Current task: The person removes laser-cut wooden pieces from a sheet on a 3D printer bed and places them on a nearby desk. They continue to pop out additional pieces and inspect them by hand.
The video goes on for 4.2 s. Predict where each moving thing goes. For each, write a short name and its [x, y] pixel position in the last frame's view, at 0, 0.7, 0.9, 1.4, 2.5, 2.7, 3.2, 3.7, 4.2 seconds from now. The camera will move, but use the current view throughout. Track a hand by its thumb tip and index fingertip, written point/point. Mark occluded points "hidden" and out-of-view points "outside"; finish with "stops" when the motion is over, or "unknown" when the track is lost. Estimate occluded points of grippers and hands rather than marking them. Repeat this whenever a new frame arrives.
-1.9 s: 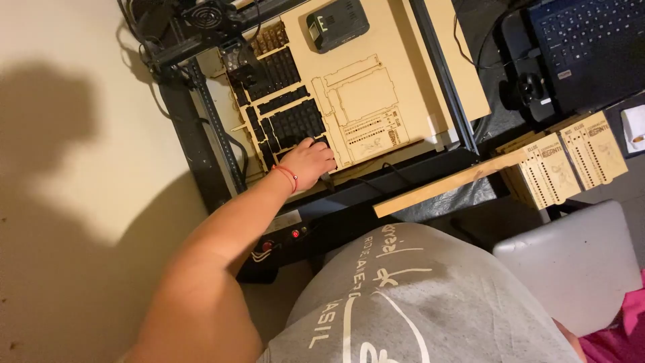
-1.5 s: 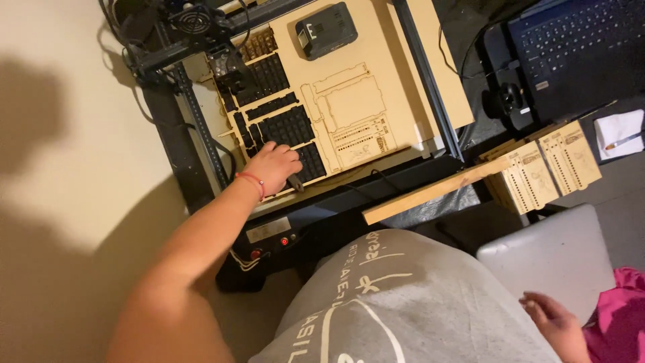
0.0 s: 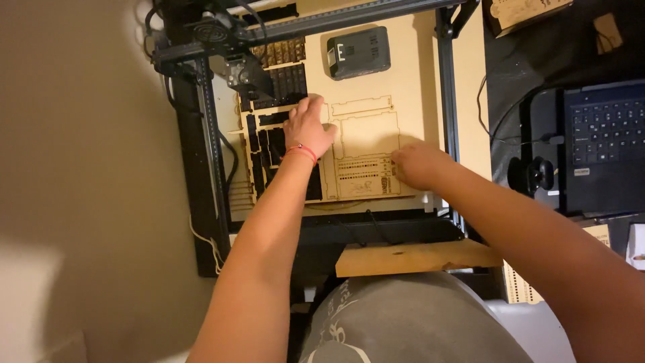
stack of engraved wooden panels: [597, 235] [597, 235] [597, 235] [597, 235] [597, 235] [597, 235] [597, 235] [572, 256] [574, 264]
small narrow wooden strip: [324, 113] [324, 113] [324, 113] [326, 110] [373, 160] [375, 161] [381, 165] stops
left hand: [330, 129]/[324, 103] [316, 109]/[317, 105] [322, 114]/[317, 106] [322, 113]/[320, 107] [367, 144]/[366, 136] [367, 149]/[366, 144] [412, 156]/[408, 141] [463, 252]/[474, 234] [551, 341]/[561, 327]
right hand: [397, 172]/[403, 170] [399, 173]/[404, 169] [399, 171]/[405, 169] [399, 173]/[406, 171] [402, 161]/[394, 150] [482, 166]/[470, 156] outside [590, 265]/[592, 236] [591, 271]/[590, 244]

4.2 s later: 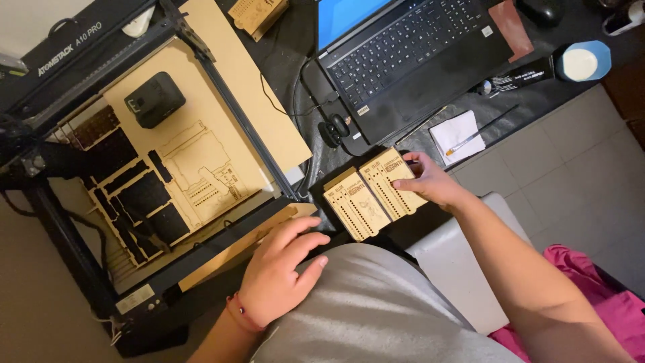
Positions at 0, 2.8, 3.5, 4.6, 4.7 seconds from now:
stack of engraved wooden panels: [393, 184] outside stops
stack of engraved wooden panels: [356, 205] [356, 205] [348, 207] outside outside
right hand: [396, 184]/[401, 163] [260, 21]/[281, 12] [350, 219]/[372, 211] outside outside

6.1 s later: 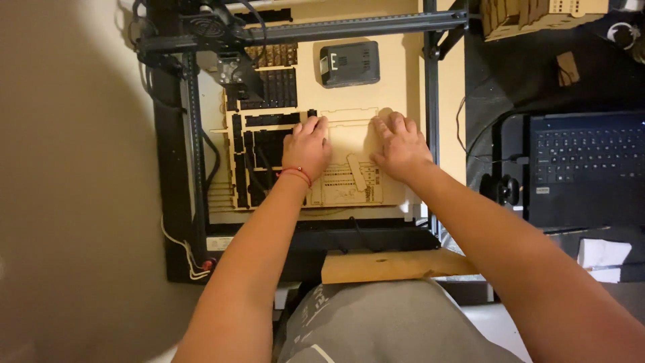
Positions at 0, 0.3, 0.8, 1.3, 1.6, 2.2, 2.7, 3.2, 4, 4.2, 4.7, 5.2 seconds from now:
small narrow wooden strip: [357, 172] [357, 172] [357, 172] [357, 172] [357, 172] [370, 162] hidden hidden hidden hidden hidden hidden
small narrow wooden strip: [325, 145] [325, 145] [326, 147] [348, 152] [377, 169] [379, 155] hidden hidden hidden hidden hidden hidden
left hand: [325, 142]/[325, 122] [324, 153]/[324, 130] [326, 143]/[322, 128] [338, 146]/[335, 138] [348, 164]/[354, 147] [346, 151]/[355, 136] [309, 170]/[314, 151] [318, 151]/[313, 148] [305, 160]/[307, 153] [304, 157]/[306, 153] [326, 157]/[326, 144] [326, 151]/[326, 140]
right hand: [373, 156]/[379, 120] [371, 168]/[378, 123] [370, 177]/[381, 120] [361, 172]/[366, 135] [372, 173]/[372, 172] [375, 173]/[376, 142] [387, 193]/[378, 175] [387, 195]/[377, 176] [385, 191]/[375, 175] [386, 192]/[377, 177] stops

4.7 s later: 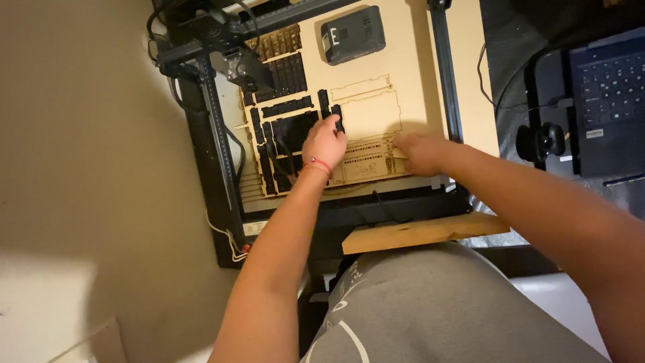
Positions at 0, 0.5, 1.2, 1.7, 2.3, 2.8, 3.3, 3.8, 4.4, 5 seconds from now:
left hand: [341, 135]/[340, 122] [342, 130]/[341, 120] [343, 101]/[339, 118] [346, 101]/[342, 107] [345, 118]/[345, 111] [342, 122]/[342, 107] [341, 113]/[342, 110] [336, 105]/[336, 93] [350, 115]/[351, 103] [345, 105]/[350, 103]
right hand: [408, 168]/[397, 150] [409, 167]/[396, 150] [410, 170]/[397, 152] [408, 171]/[395, 152] [405, 170]/[398, 151] [412, 168]/[398, 139] [424, 160]/[403, 137] [419, 154]/[408, 139] [421, 154]/[405, 133] [419, 157]/[406, 134]

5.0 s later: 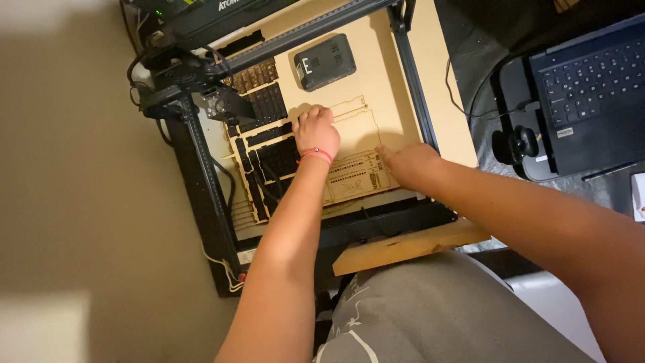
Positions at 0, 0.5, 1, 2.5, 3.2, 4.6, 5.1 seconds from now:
plain rectangular wooden panel: [356, 133] [356, 133] [356, 133] [538, 216] [511, 233] stops
engraved wooden panel with rows of holes: [357, 176] [357, 176] [357, 176] [357, 176] [357, 176] [348, 166] [402, 150]
left hand: [324, 126]/[329, 123] [321, 126]/[328, 129] [324, 128]/[328, 125] [338, 146]/[335, 127] [346, 201]/[331, 161] [304, 177]/[298, 158] [318, 189]/[318, 179]
right hand: [399, 169]/[385, 149] [400, 162]/[385, 150] [399, 163]/[386, 150] [571, 228]/[580, 230] [461, 188]/[459, 171] [380, 152]/[380, 148] [442, 138]/[448, 133]

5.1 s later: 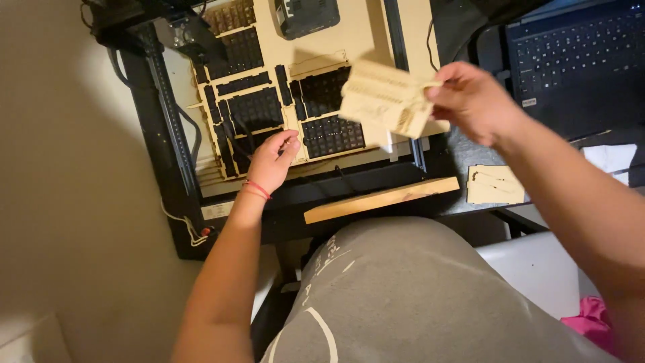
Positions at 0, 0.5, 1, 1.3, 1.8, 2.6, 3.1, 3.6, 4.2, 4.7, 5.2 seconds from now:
engraved wooden panel with rows of holes: [388, 98] [341, 131] [337, 131] [328, 139] [337, 144] [332, 137] [324, 136] [307, 142] [308, 148] [312, 152] [319, 141]
left hand: [297, 142]/[297, 133] [274, 169]/[271, 155] [287, 159]/[283, 144] [326, 126]/[325, 111] [339, 128]/[322, 135] [319, 127]/[328, 115] [307, 107]/[314, 113] [304, 109]/[309, 117] [305, 121]/[308, 128] [306, 125]/[310, 128] [302, 118]/[308, 122]
right hand: [427, 89]/[433, 84] [362, 111]/[362, 101] [366, 111]/[366, 103] [350, 118]/[352, 112] [358, 119]/[357, 113] [344, 116]/[343, 109] [336, 104]/[335, 100] [331, 112]/[329, 107] [334, 140]/[325, 124] [338, 134]/[325, 114] [350, 126]/[356, 105]

